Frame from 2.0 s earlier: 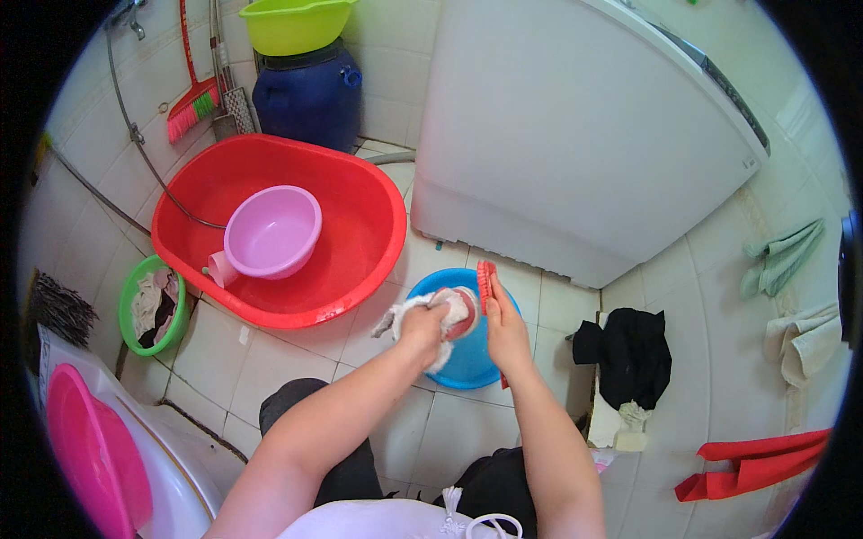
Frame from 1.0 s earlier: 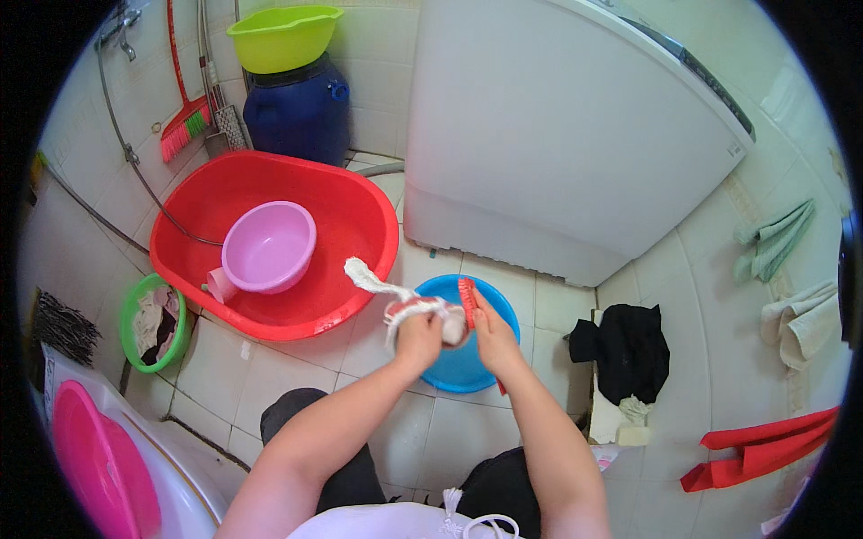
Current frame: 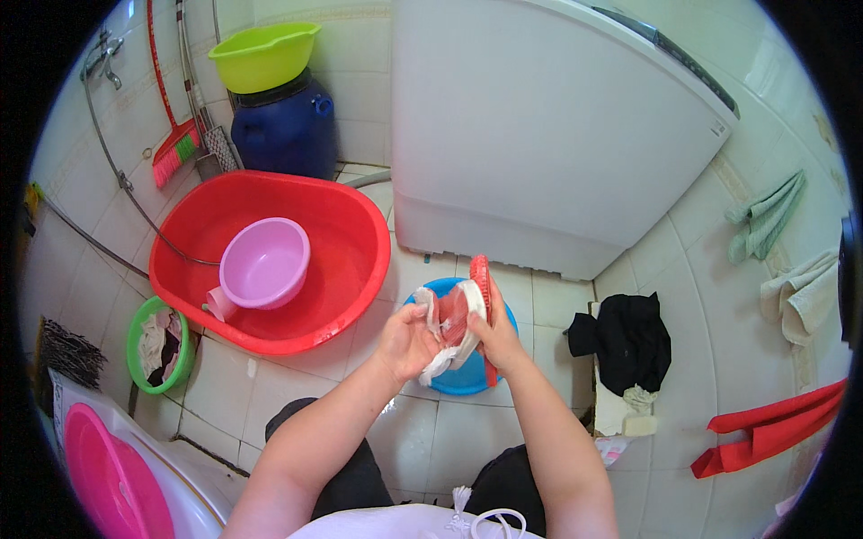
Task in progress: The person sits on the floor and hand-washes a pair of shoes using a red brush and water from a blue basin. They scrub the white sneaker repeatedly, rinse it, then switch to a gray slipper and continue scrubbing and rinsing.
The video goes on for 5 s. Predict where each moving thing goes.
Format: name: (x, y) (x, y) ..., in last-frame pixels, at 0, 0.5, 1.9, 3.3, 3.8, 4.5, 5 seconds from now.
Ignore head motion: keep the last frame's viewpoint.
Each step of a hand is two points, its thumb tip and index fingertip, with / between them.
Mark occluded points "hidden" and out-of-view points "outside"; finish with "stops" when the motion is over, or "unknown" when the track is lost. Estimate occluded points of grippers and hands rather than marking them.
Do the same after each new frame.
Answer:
red and white child's shoe: (454, 321) (471, 322) (449, 325) (444, 345) (452, 348) (429, 333) (431, 332)
red scrubbing brush: (481, 287) (496, 348) (429, 330) (453, 309) (473, 311) (444, 306) (448, 312)
left hand: (426, 304)/(451, 299) (446, 313)/(423, 293) (438, 332)/(437, 332) (441, 328)/(441, 327) (447, 336)/(446, 326) (415, 310)/(424, 305) (415, 316)/(420, 314)
right hand: (467, 312)/(483, 276) (514, 287)/(480, 288) (450, 337)/(447, 311) (456, 332)/(456, 303) (474, 317)/(479, 289) (438, 340)/(438, 305) (452, 320)/(456, 297)

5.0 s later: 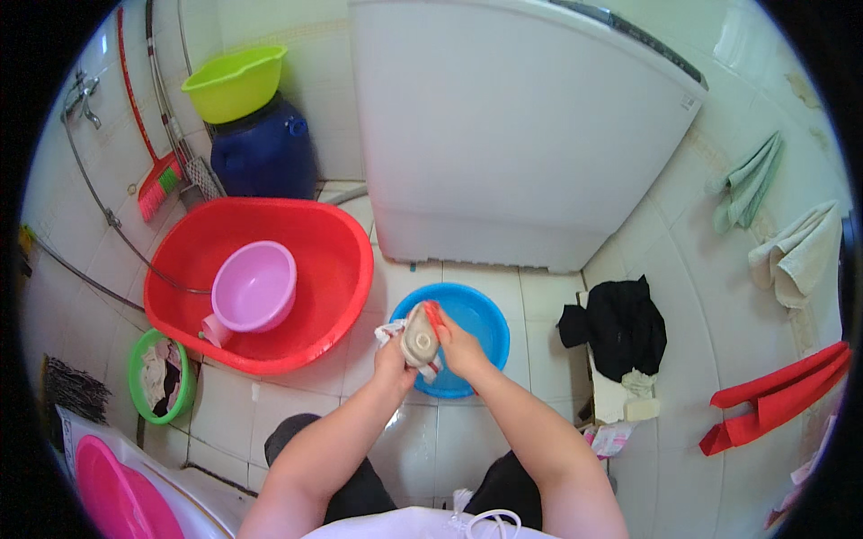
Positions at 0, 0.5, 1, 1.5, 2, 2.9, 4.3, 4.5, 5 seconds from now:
red and white child's shoe: (419, 338) (431, 325) (431, 365) (441, 396) (443, 411) (442, 410) (426, 399) (421, 400) (429, 400)
red scrubbing brush: (433, 317) (459, 305) (443, 344) (449, 381) (419, 386) (428, 374) (427, 381) (420, 383) (439, 380)
left hand: (402, 325)/(407, 322) (411, 315)/(410, 310) (431, 344)/(437, 340) (443, 394)/(425, 374) (437, 404)/(417, 381) (435, 408)/(421, 385) (401, 385)/(399, 379) (402, 385)/(401, 381) (414, 385)/(396, 388)
right hand: (438, 324)/(440, 302) (439, 342)/(460, 278) (435, 390)/(445, 314) (446, 400)/(447, 364) (436, 399)/(419, 380) (431, 388)/(425, 378) (429, 379)/(431, 384) (420, 391)/(416, 384) (439, 382)/(436, 370)

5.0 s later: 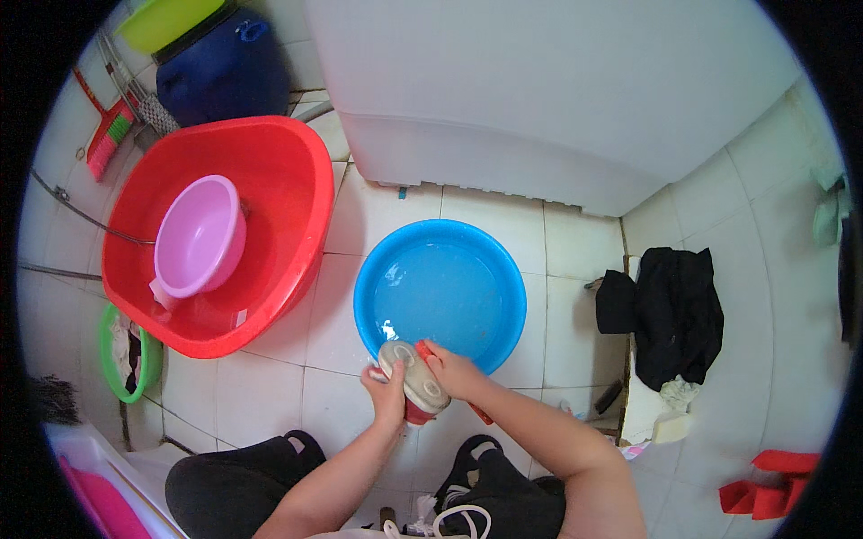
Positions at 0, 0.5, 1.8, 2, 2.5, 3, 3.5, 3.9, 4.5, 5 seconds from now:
red and white child's shoe: (413, 379) (358, 352) (380, 321) (375, 319) (394, 331) (401, 349) (402, 328) (412, 336) (419, 346) (404, 342)
red scrubbing brush: (427, 354) (388, 358) (412, 317) (397, 324) (458, 299) (390, 316) (462, 281) (408, 307) (418, 309) (414, 320)
left hand: (394, 361)/(373, 359) (365, 346)/(350, 341) (363, 304)/(356, 301) (360, 309)/(362, 306) (360, 307)/(389, 307) (377, 313)/(402, 318) (377, 303)/(397, 303) (400, 312)/(403, 310) stops
right hand: (426, 358)/(425, 339) (392, 380)/(382, 353) (403, 349)/(398, 319) (403, 343)/(398, 316) (449, 313)/(453, 288) (398, 328)/(390, 304) (461, 304)/(464, 277) (424, 333)/(418, 311) (425, 328)/(422, 300) (426, 328)/(418, 300)

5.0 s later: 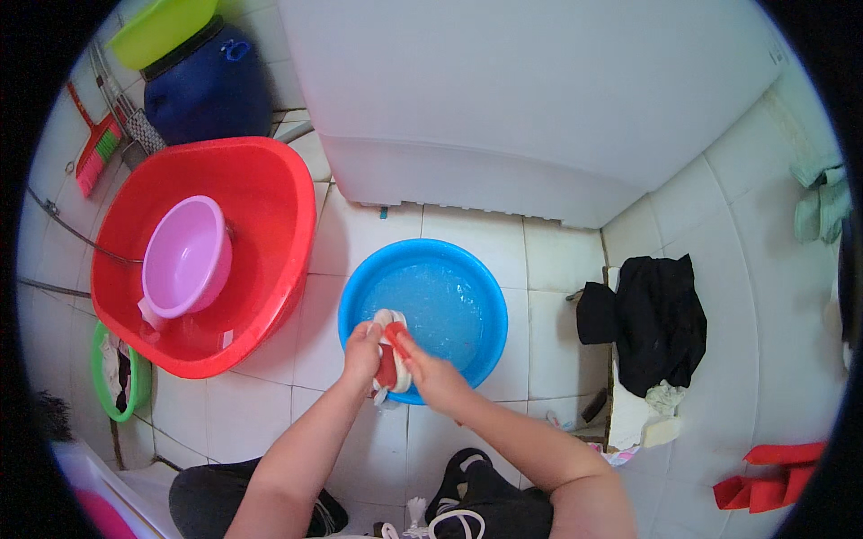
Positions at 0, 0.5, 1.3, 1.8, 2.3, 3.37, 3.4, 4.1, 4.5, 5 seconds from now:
red and white child's shoe: (388, 360) (417, 339) (394, 339) (405, 338) (419, 347) (394, 334) (399, 337) (398, 333) (392, 338) (394, 343)
red scrubbing brush: (398, 338) (439, 325) (403, 314) (389, 321) (431, 291) (402, 308) (406, 300) (380, 329) (387, 324) (464, 295)
left hand: (384, 328)/(393, 326) (425, 370)/(427, 345) (395, 345)/(386, 323) (399, 359)/(395, 336) (415, 367)/(402, 337) (403, 348)/(401, 307) (403, 348)/(402, 306) (362, 313)/(369, 305) (374, 318)/(376, 306) (371, 318)/(383, 310)
right hand: (410, 346)/(400, 318) (429, 321)/(436, 300) (413, 346)/(405, 315) (401, 339)/(395, 313) (441, 308)/(438, 289) (417, 322)/(411, 298) (418, 322)/(412, 298) (395, 356)/(387, 327) (398, 343)/(391, 321) (460, 324)/(470, 291)

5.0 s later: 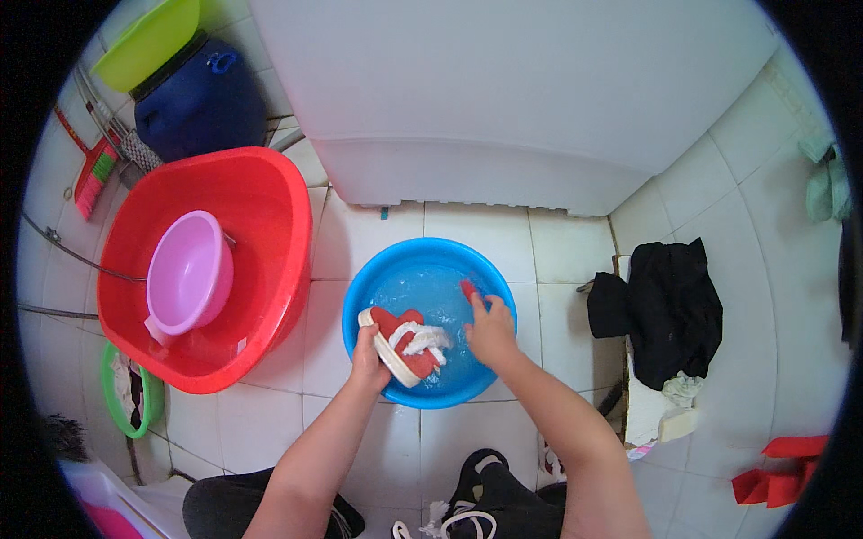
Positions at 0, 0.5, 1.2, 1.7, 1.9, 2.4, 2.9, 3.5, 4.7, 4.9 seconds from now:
red and white child's shoe: (402, 346) (411, 342) (423, 301) (425, 299) (434, 318) (423, 310) (407, 303) (431, 329) (431, 291) (432, 287)
red scrubbing brush: (471, 294) (423, 289) stops
left hand: (376, 322)/(389, 313) (405, 322)/(395, 339) (376, 296)/(420, 283) (406, 296)/(419, 292) (414, 320)/(404, 319) (395, 314)/(413, 320) (383, 278)/(407, 274) (403, 315)/(410, 318) (408, 297)/(433, 283) (413, 290)/(439, 279)
right hand: (468, 323)/(476, 288) (425, 354)/(418, 319) (410, 324)/(440, 295) (417, 313)/(426, 305) (421, 313)/(440, 299) (420, 332)/(436, 293) (401, 337)/(419, 279) (412, 331)/(432, 302) (415, 316)/(429, 265) (422, 309)/(426, 269)

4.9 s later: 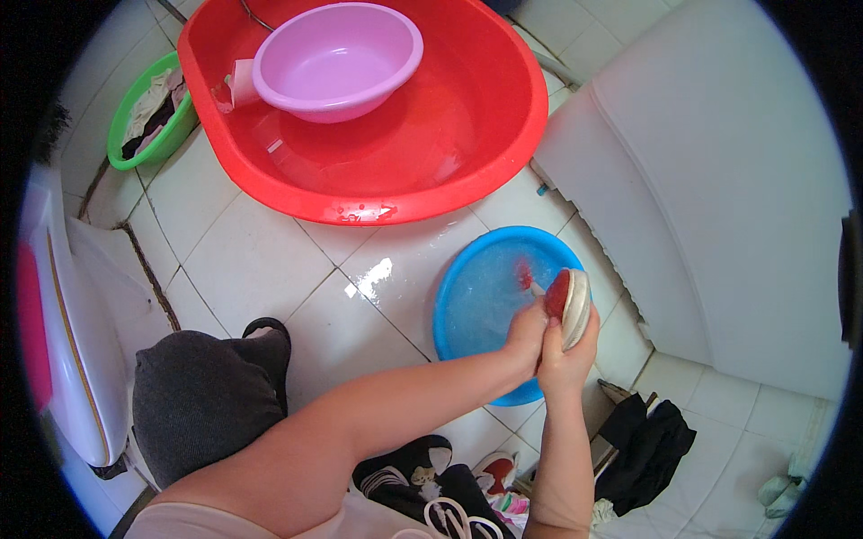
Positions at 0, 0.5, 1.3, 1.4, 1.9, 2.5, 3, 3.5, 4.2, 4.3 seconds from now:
red and white child's shoe: (566, 306) (499, 319) (600, 327) (604, 334) (620, 345) (642, 295) (641, 295) (605, 318) (656, 412) (653, 408)
left hand: (544, 290)/(566, 300) (482, 321)/(473, 305) (576, 268)/(598, 287) (593, 266)/(614, 287) (629, 279)/(634, 299) (638, 264)/(662, 281) (641, 261)/(652, 275) (626, 261)/(621, 279) (652, 351)/(650, 344) (653, 349)/(650, 341)
right hand: (553, 320)/(582, 294) (482, 325)/(511, 315) (619, 331)/(632, 310) (634, 331)/(627, 307) (674, 347)/(660, 306) (621, 315)/(684, 292) (643, 289)/(639, 291) (632, 302)/(621, 287) (696, 416)/(682, 375) (691, 410)/(674, 368)

